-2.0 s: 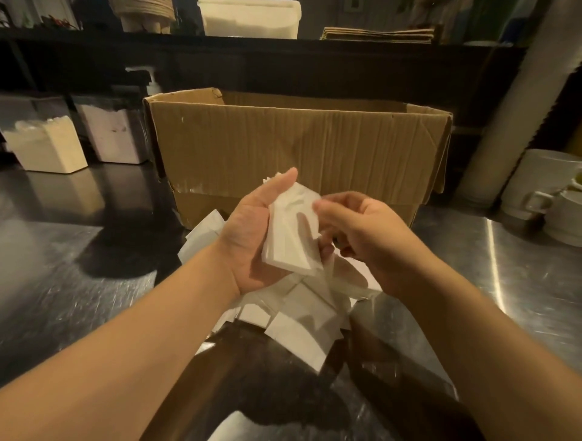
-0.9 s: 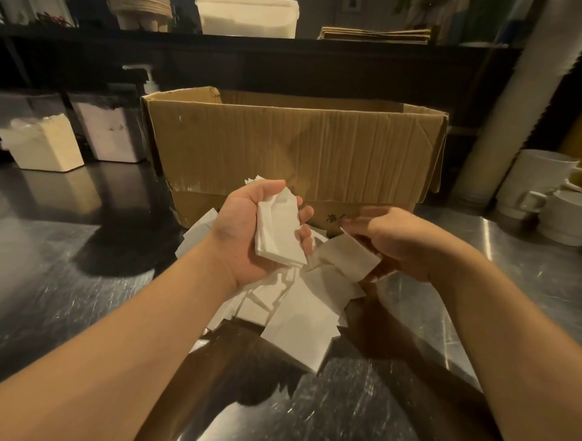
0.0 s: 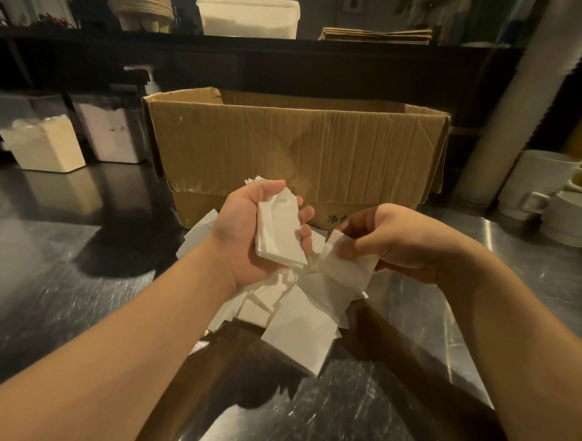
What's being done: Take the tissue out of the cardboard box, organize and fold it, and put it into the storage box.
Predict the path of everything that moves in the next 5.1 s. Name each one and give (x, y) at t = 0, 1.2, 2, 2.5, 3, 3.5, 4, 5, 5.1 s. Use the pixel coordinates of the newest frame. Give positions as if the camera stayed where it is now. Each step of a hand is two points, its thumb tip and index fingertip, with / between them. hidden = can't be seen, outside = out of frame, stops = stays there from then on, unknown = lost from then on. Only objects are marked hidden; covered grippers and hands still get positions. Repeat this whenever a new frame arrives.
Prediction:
stack of white tissues: (278, 225) (280, 226) (272, 216) (274, 220) (275, 222) (278, 220) (286, 235) (278, 222) (275, 217)
small bunch of white tissues: hidden hidden (327, 236) (348, 266) (348, 264) (366, 233) (326, 235) (343, 205) (349, 192)
left hand: (291, 191)/(306, 202) (291, 191)/(309, 206) (279, 179)/(304, 192) (285, 188)/(304, 198) (286, 190)/(305, 201) (291, 189)/(308, 200) (315, 215)/(333, 219) (298, 203)/(303, 202) (294, 196)/(297, 194)
right hand: (334, 258)/(330, 248) (298, 239)/(312, 264) (317, 246)/(316, 239) (338, 241)/(334, 229) (341, 234)/(342, 228) (367, 185)/(351, 184) (334, 193)/(334, 192) (346, 188)/(344, 178) (355, 176)/(359, 162)

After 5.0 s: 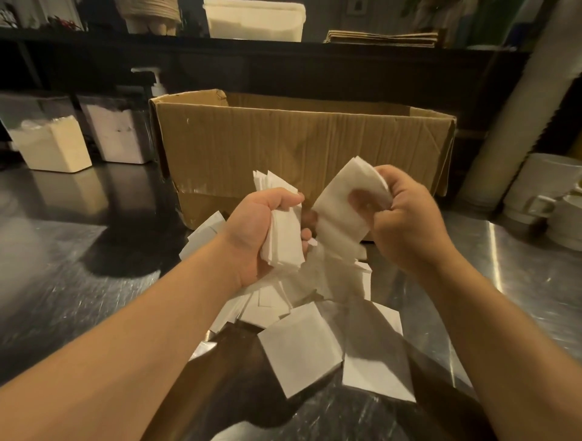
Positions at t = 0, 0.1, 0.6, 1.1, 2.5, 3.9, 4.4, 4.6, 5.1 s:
stack of white tissues: (283, 224) (280, 218) (290, 238) (298, 230) (284, 228) (295, 237) (294, 231) (297, 230) (292, 227)
small bunch of white tissues: (348, 207) (355, 195) (312, 236) hidden hidden hidden hidden hidden hidden
white folded tissue: hidden hidden hidden hidden hidden (362, 232) (350, 263) (349, 266) (354, 268)
left hand: (303, 205)/(308, 203) (298, 197)/(302, 196) (301, 176)/(346, 209) (315, 186)/(338, 206) (299, 197)/(311, 204) (311, 210)/(325, 218) (302, 205)/(322, 211) (307, 205)/(322, 209) (304, 204)/(321, 203)
right hand: (351, 190)/(349, 180) (361, 178)/(365, 164) (320, 208)/(319, 198) (319, 204)/(325, 199) (350, 219)/(351, 223) (360, 199)/(357, 200) (349, 225)/(334, 219) (344, 218)/(340, 233) (349, 232)/(344, 234)

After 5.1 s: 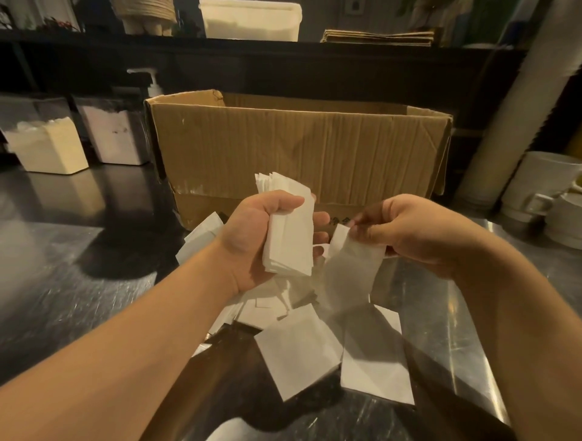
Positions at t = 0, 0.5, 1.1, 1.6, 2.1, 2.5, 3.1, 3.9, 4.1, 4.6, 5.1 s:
stack of white tissues: (289, 227) (289, 242) (292, 244) (294, 234) (287, 232) (286, 231) (285, 230) (296, 244) (290, 232) (285, 230) (282, 226)
white folded tissue: (351, 268) (331, 242) (312, 244) hidden hidden hidden hidden hidden hidden hidden hidden
white folded tissue: hidden hidden hidden (343, 281) (339, 277) (339, 277) (346, 260) (310, 247) hidden hidden hidden
few white folded tissues: hidden hidden hidden hidden hidden hidden hidden hidden (332, 272) (329, 277) (351, 250)
left hand: (301, 204)/(318, 203) (307, 194)/(339, 207) (310, 192)/(344, 206) (314, 210)/(330, 214) (303, 207)/(314, 211) (303, 207)/(314, 210) (299, 204)/(312, 207) (325, 206)/(342, 216) (302, 209)/(319, 210) (294, 209)/(315, 210) (292, 205)/(312, 207)
right hand: (346, 232)/(341, 234) (325, 201)/(318, 197) (321, 201)/(313, 202) (341, 212)/(334, 206) (333, 279)/(333, 270) (334, 277)/(333, 241) (339, 227)/(345, 233) (326, 205)/(323, 202) (347, 204)/(342, 202) (307, 263)/(315, 252) (347, 213)/(345, 213)

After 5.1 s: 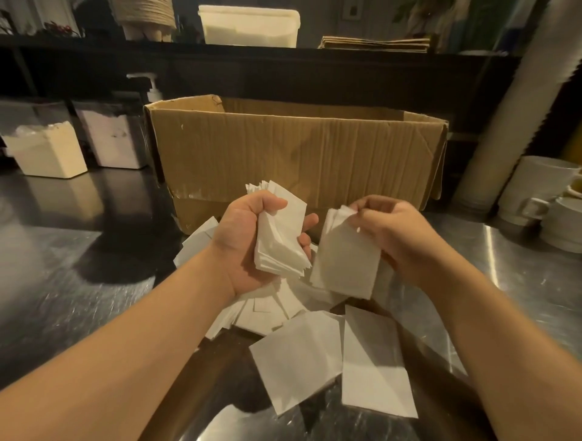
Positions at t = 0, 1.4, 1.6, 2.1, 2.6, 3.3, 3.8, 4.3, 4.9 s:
stack of white tissues: (280, 230) (293, 236) (284, 230) (268, 219) (267, 217) (266, 216) (269, 219) (273, 221) (273, 223)
white folded tissue: hidden hidden hidden hidden hidden (353, 278) (352, 283) (353, 284) (341, 270)
left hand: (289, 210)/(310, 211) (304, 211)/(327, 212) (290, 206)/(318, 204) (267, 197)/(310, 189) (263, 193)/(303, 186) (263, 192)/(296, 185) (267, 196)/(299, 188) (271, 198)/(304, 193) (273, 200)/(305, 195)
right hand: (345, 217)/(343, 218) (339, 199)/(339, 190) (329, 242)/(328, 242) (278, 280)/(295, 252) (306, 260)/(298, 247) (337, 246)/(337, 250) (340, 290)/(347, 274) (339, 293)/(346, 273) (333, 251)/(340, 253)

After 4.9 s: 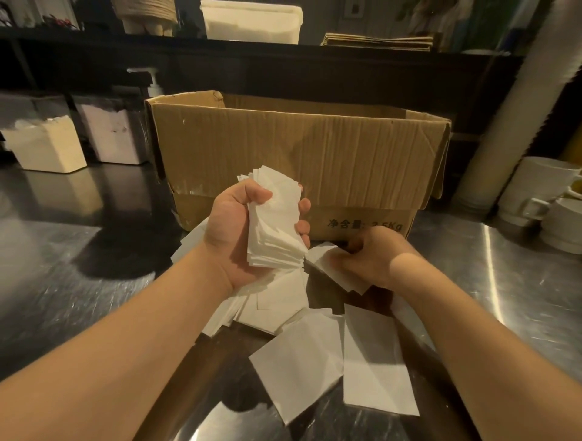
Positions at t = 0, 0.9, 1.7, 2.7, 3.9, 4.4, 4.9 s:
stack of white tissues: (275, 219) (278, 220) (275, 219) (289, 242) (279, 219) stops
white folded tissue: (341, 268) (348, 250) (313, 272) (316, 229) hidden hidden hidden
left hand: (275, 196)/(307, 192) (280, 196)/(310, 194) (283, 192)/(310, 198) (300, 193)/(332, 213) (277, 201)/(315, 187) stops
right hand: (333, 249)/(340, 251) (331, 216)/(335, 219) (275, 296)/(302, 252) (314, 216)/(313, 208) (340, 243)/(334, 229) (321, 281)/(318, 275) (319, 326)/(320, 293)

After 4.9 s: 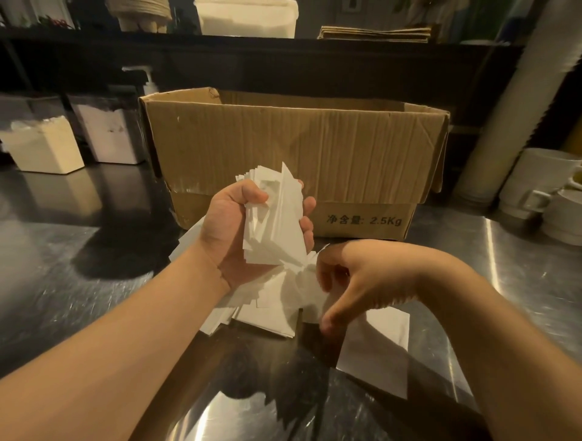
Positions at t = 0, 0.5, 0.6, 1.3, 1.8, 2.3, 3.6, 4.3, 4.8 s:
stack of white tissues: (274, 217) (274, 217) (275, 215) (275, 217) (275, 217) (282, 235) (285, 237) (286, 235) (290, 231)
long white tissue: (314, 289) (318, 269) (334, 259) (346, 237) (376, 217) (354, 227) (310, 233) (313, 236) (365, 258)
left hand: (274, 198)/(312, 184) (275, 177)/(310, 187) (279, 173)/(311, 187) (281, 198)/(311, 190) (281, 201)/(311, 192) (292, 220)/(337, 220) (292, 186)/(333, 206) (311, 228)/(334, 211) (306, 214)/(330, 203)
right hand: (318, 323)/(319, 290) (324, 279)/(319, 273) (333, 255)/(325, 250) (349, 209)/(355, 198) (375, 171)/(355, 170) (371, 182)/(375, 179) (313, 206)/(310, 213) (325, 197)/(326, 194) (362, 196)/(353, 204)

